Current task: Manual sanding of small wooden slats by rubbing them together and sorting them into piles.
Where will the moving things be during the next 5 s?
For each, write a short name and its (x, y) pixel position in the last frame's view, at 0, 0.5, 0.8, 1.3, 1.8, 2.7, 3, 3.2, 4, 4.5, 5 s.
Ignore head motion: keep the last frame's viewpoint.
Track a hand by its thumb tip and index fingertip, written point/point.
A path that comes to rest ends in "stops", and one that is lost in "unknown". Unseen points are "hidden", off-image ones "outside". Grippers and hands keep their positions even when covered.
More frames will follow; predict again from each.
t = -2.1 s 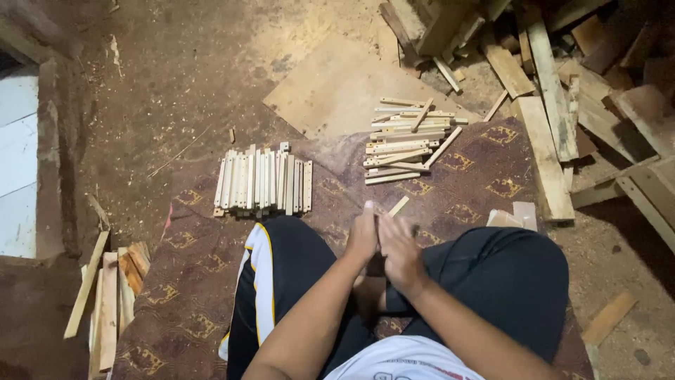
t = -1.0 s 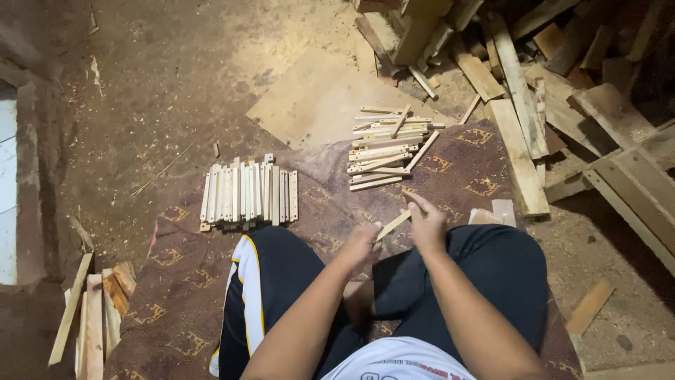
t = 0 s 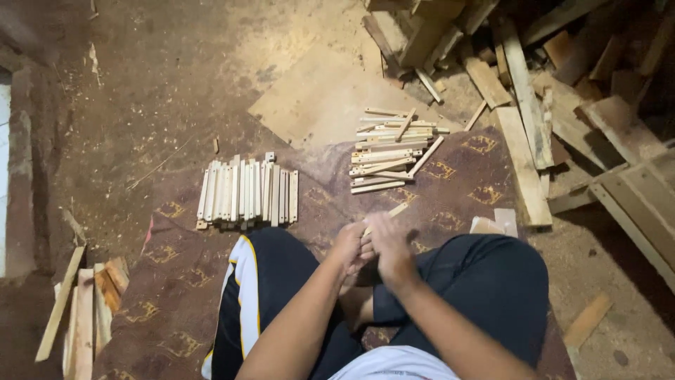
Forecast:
pale wooden slat: (391, 214) (386, 218) (387, 215) (396, 211) (394, 212) (388, 218) (385, 222) (382, 221) (372, 204) (373, 221) (382, 224)
brown sandpaper piece: hidden hidden hidden (430, 201) (380, 218) (411, 210) (408, 211) (406, 211) (401, 229) (401, 220) (400, 211)
left hand: (369, 221)/(362, 232) (374, 219)/(367, 233) (372, 218)/(362, 231) (379, 218)/(371, 231) (372, 219)/(370, 237) (379, 227)/(381, 224) (379, 228)/(383, 225) (375, 226)/(375, 224) (372, 223)/(369, 223) (362, 209)/(366, 231) (374, 220)/(380, 240)
right hand: (379, 243)/(371, 211) (388, 235)/(379, 216) (383, 241)/(365, 223) (427, 210)/(438, 195) (383, 233)/(376, 234) (411, 215)/(398, 199) (404, 221)/(398, 206) (406, 216)/(405, 200) (406, 224)/(406, 219) (381, 222)/(372, 207) (394, 217)/(394, 194)

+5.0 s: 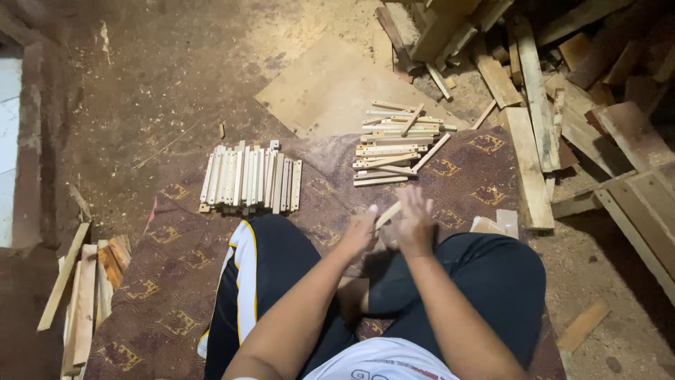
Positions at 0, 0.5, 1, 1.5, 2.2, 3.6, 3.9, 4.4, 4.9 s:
pale wooden slat: (386, 216) (386, 216) (397, 218) (394, 199) (393, 213) (398, 209) (394, 217) (389, 218) (395, 205)
brown sandpaper piece: (404, 205) (404, 195) (418, 200) hidden hidden (381, 213) (416, 196) (407, 206) (381, 219)
left hand: (377, 212)/(383, 232) (375, 205)/(372, 233) (385, 229)/(383, 240) (378, 213)/(371, 227) (380, 215)/(365, 225) (380, 224)/(384, 235) (379, 233)/(383, 226) (379, 224)/(380, 239) (375, 223)/(374, 237)
right hand: (398, 210)/(399, 187) (400, 207)/(400, 186) (421, 206)/(420, 190) (381, 218)/(377, 205) (410, 209)/(408, 182) (378, 229)/(374, 211) (417, 210)/(418, 188) (407, 211)/(396, 203) (385, 230)/(374, 213)

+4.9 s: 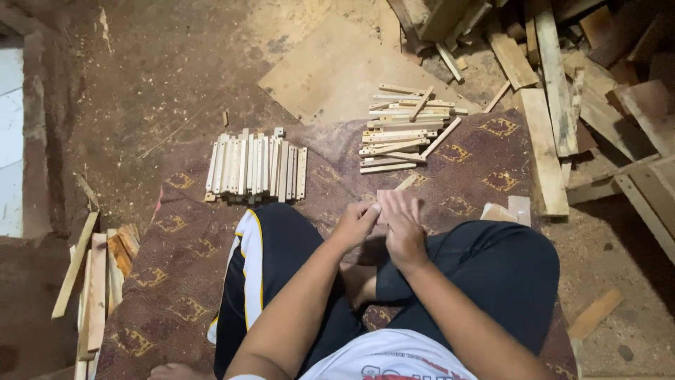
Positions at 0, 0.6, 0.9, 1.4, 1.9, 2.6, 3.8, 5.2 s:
pale wooden slat: (399, 190) (389, 203) (365, 193) (286, 181) (285, 175) stops
pale wooden slat: (394, 147) (394, 147) (394, 147) (394, 147) (394, 147) (386, 148) (364, 210) (381, 201)
brown sandpaper piece: (385, 204) (418, 188) (395, 172) (307, 182) (325, 188) (454, 175) (376, 196) hidden
left hand: (379, 209)/(378, 223) (375, 214)/(375, 209) (362, 213)/(361, 213) (293, 204)/(292, 209) (289, 199)/(290, 202) (372, 151)/(369, 151) (358, 208)/(366, 225) (368, 203)/(366, 229)
right hand: (389, 215)/(377, 198) (420, 199)/(406, 183) (391, 181)/(394, 166) (306, 189)/(295, 180) (329, 193)/(319, 186) (452, 167)/(459, 170) (378, 204)/(364, 187) (375, 219)/(365, 197)

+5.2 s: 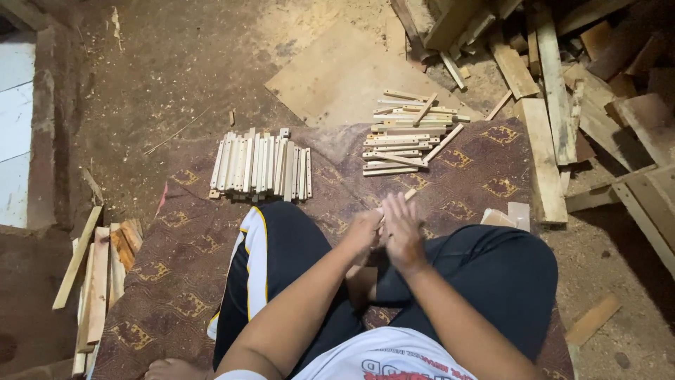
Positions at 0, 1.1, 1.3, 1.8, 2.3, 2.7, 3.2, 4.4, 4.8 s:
pale wooden slat: (399, 205) (387, 216) (395, 205) (400, 202) (390, 213) (390, 214) (401, 202) (398, 197) (392, 204)
brown sandpaper piece: hidden hidden hidden hidden (404, 195) (407, 193) (428, 186) hidden hidden
left hand: (385, 207)/(382, 232) (380, 207)/(385, 235) (382, 227)/(382, 208) (388, 209)/(393, 219) (385, 209)/(392, 215) (385, 209)/(388, 217) (385, 207)/(388, 215) (383, 206)/(395, 209) (378, 209)/(392, 204)
right hand: (391, 223)/(381, 201) (399, 211)/(394, 193) (387, 211)/(382, 195) (391, 222)/(380, 207) (401, 204)/(395, 182) (392, 206)/(397, 181) (427, 197)/(419, 175) (377, 224)/(378, 204) (391, 224)/(377, 207)

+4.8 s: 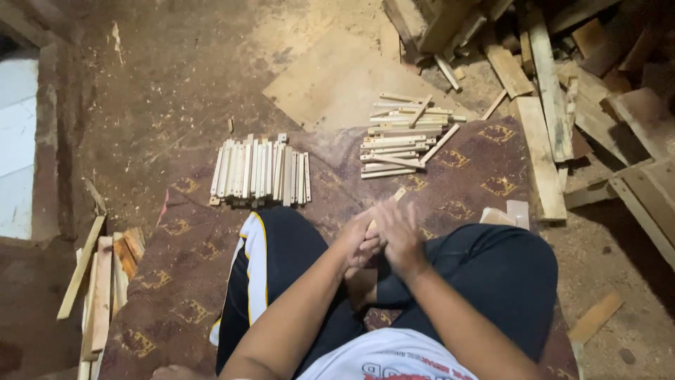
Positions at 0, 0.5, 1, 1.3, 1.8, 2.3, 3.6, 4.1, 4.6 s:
brown sandpaper piece: hidden (413, 214) (401, 214) (422, 205) (400, 208) hidden hidden (392, 217) (410, 200)
left hand: (374, 213)/(387, 208) (381, 208)/(389, 217) (395, 222)/(392, 226) (383, 212)/(384, 220) (378, 207)/(363, 233) (377, 215)/(361, 237) (383, 241)/(385, 235) (380, 245)/(391, 229) (384, 245)/(389, 235)
right hand: (387, 228)/(372, 211) (417, 210)/(420, 207) (397, 218)/(397, 210) (420, 217)/(418, 194) (389, 217)/(388, 199) (384, 242)/(366, 225) (391, 231)/(372, 219) (389, 226)/(378, 216) (415, 214)/(396, 195)

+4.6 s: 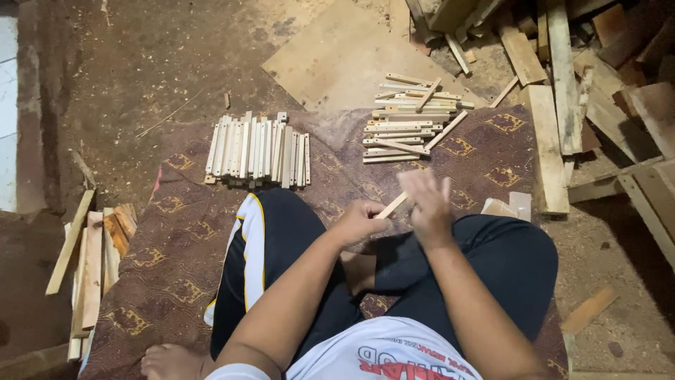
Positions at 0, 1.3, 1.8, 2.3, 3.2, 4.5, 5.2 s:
pale wooden slat: (394, 205) (411, 203) (398, 199) (399, 197) (414, 204) (333, 169) (289, 185)
brown sandpaper piece: (416, 184) (438, 185) (418, 179) (395, 198) (431, 183) (346, 154) (284, 166)
left hand: (387, 229)/(393, 219) (397, 204)/(388, 226) (384, 197)/(395, 195) (384, 196)/(388, 203) (397, 221)/(395, 209) (331, 184)/(326, 191) (276, 192)/(279, 196)
right hand: (419, 198)/(401, 178) (433, 191)/(437, 179) (424, 199)/(415, 171) (405, 213)/(386, 193) (436, 190)/(438, 185) (349, 164)/(350, 155) (286, 172)/(275, 161)

